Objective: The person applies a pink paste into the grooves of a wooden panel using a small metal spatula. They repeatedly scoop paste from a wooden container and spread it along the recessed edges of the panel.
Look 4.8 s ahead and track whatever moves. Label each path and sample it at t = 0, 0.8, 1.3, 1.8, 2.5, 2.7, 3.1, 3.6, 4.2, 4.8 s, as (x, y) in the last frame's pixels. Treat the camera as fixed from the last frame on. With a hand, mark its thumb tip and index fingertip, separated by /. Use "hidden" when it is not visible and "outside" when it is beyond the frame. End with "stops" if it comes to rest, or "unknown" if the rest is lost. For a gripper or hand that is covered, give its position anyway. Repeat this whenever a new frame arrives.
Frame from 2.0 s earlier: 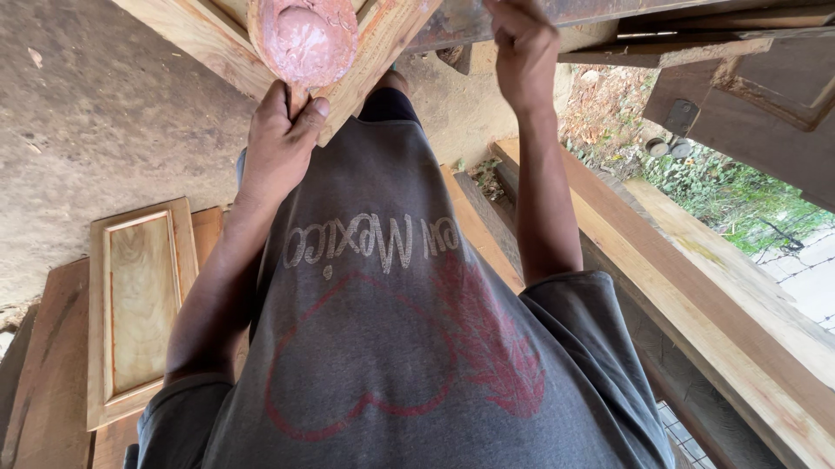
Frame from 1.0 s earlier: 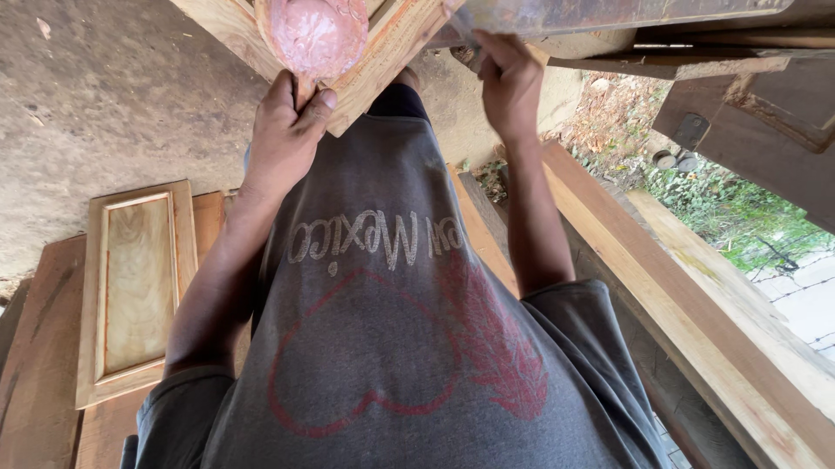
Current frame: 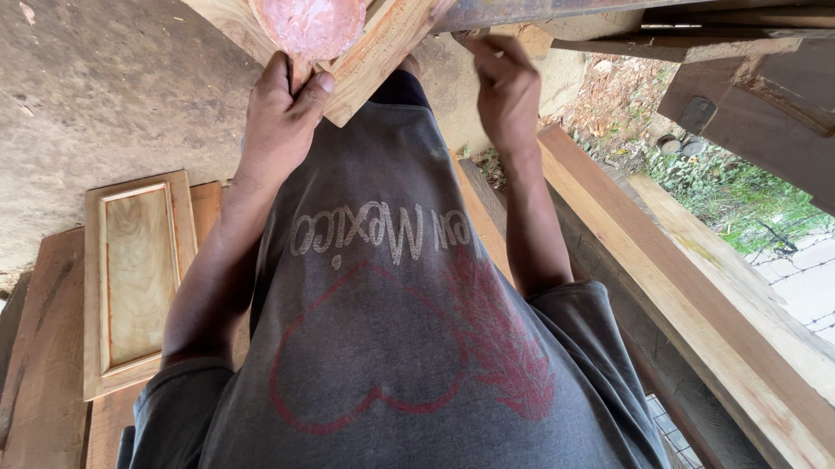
round wooden paddle with pink paste: (309, 20) (297, 20) (301, 21) (287, 6) (162, 8) (145, 24) (172, 74) (194, 120) outside hidden
small metal spatula knife: (459, 36) (448, 31) (437, 52) (435, 57) (546, 19) outside outside outside outside hidden
framed wooden door panel: (359, 39) (359, 39) (359, 39) (359, 39) (359, 39) (359, 39) (359, 39) outside outside hidden
left hand: (325, 72)/(308, 87) (319, 66)/(304, 75) (320, 66)/(308, 74) (314, 66)/(302, 74) (247, 75)/(227, 83) (228, 74)/(213, 68) (236, 99)/(232, 93) (248, 137)/(241, 130) (51, 178)/(58, 173) unknown
right hand: (481, 48)/(466, 38) (468, 62)/(460, 48) (454, 85)/(442, 66) (463, 71)/(448, 57) (545, 36)/(542, 23) outside outside outside outside unknown

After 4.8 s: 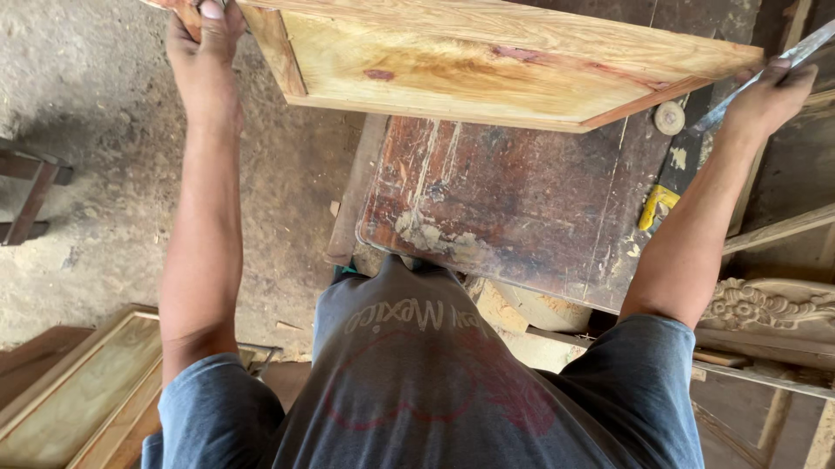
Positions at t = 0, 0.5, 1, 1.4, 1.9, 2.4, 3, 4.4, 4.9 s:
round wooden paddle with pink paste: (180, 7) outside outside outside (192, 22) (247, 150) (322, 253) (304, 258) (289, 236)
small metal spatula knife: (776, 68) (770, 52) (788, 47) (781, 110) (787, 116) (773, 209) (584, 364) (478, 249) (439, 241)
framed wooden door panel: (463, 68) (475, 57) (480, 55) (479, 66) (484, 74) (539, 147) (458, 205) (460, 216) (460, 216)
left hand: (206, 2)/outside outside outside outside (238, 52)/(214, 40) (300, 181)/(279, 166) (348, 281)/(340, 263) (322, 295)/(318, 295) (301, 272)/(293, 276)
right hand: (793, 49)/(807, 40) (780, 32)/(775, 36) (787, 45)/(773, 54) (746, 93)/(777, 81) (758, 97)/(772, 82) (729, 194)/(720, 204) (564, 341)/(555, 346) (477, 263)/(481, 254) (441, 251)/(445, 242)

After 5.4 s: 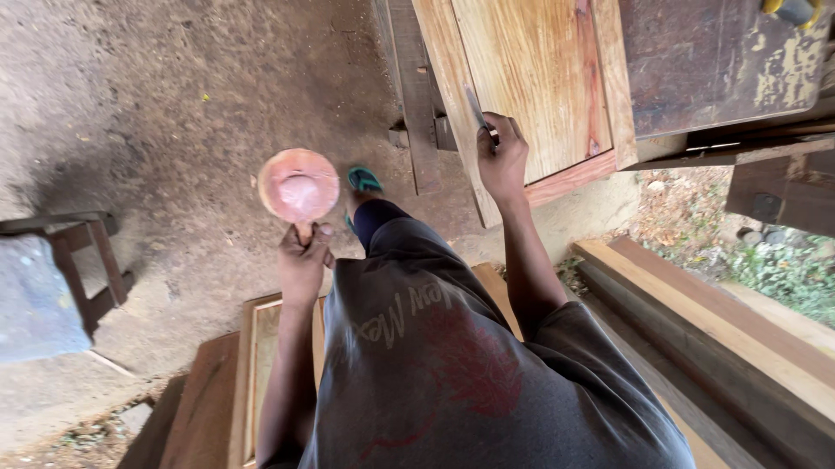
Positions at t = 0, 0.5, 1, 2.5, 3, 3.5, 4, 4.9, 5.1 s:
round wooden paddle with pink paste: (299, 188) (265, 115) outside outside outside outside outside outside outside
small metal spatula knife: (480, 117) (419, 100) (312, 21) outside outside outside outside outside outside
left hand: (326, 227)/(319, 236) (280, 164)/(273, 170) (282, 34)/(270, 37) outside outside outside outside outside outside
right hand: (486, 130)/(485, 117) (426, 117)/(427, 97) (327, 58)/(315, 18) outside outside outside outside outside outside

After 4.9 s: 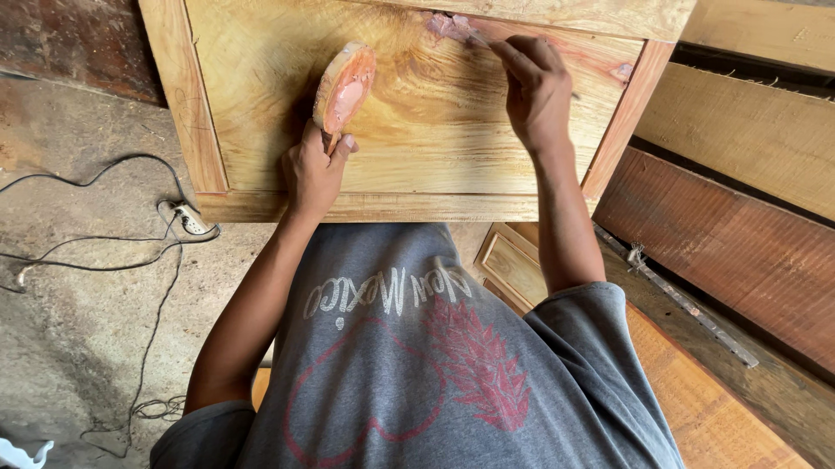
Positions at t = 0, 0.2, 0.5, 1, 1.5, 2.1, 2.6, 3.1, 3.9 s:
round wooden paddle with pink paste: (344, 89) (343, 87) (346, 88) (357, 85) (359, 82) (350, 82) (342, 80) (333, 74) (329, 80)
small metal spatula knife: (485, 43) (469, 45) (458, 40) (457, 40) (458, 37) (449, 47) (455, 68) (459, 102) (454, 43)
right hand: (502, 52)/(487, 42) (485, 63)/(472, 47) (473, 71)/(460, 41) (465, 71)/(460, 45) (467, 65)/(460, 43) (464, 54)/(452, 37) (470, 78)/(465, 67) (470, 127)/(467, 108) (477, 78)/(463, 44)

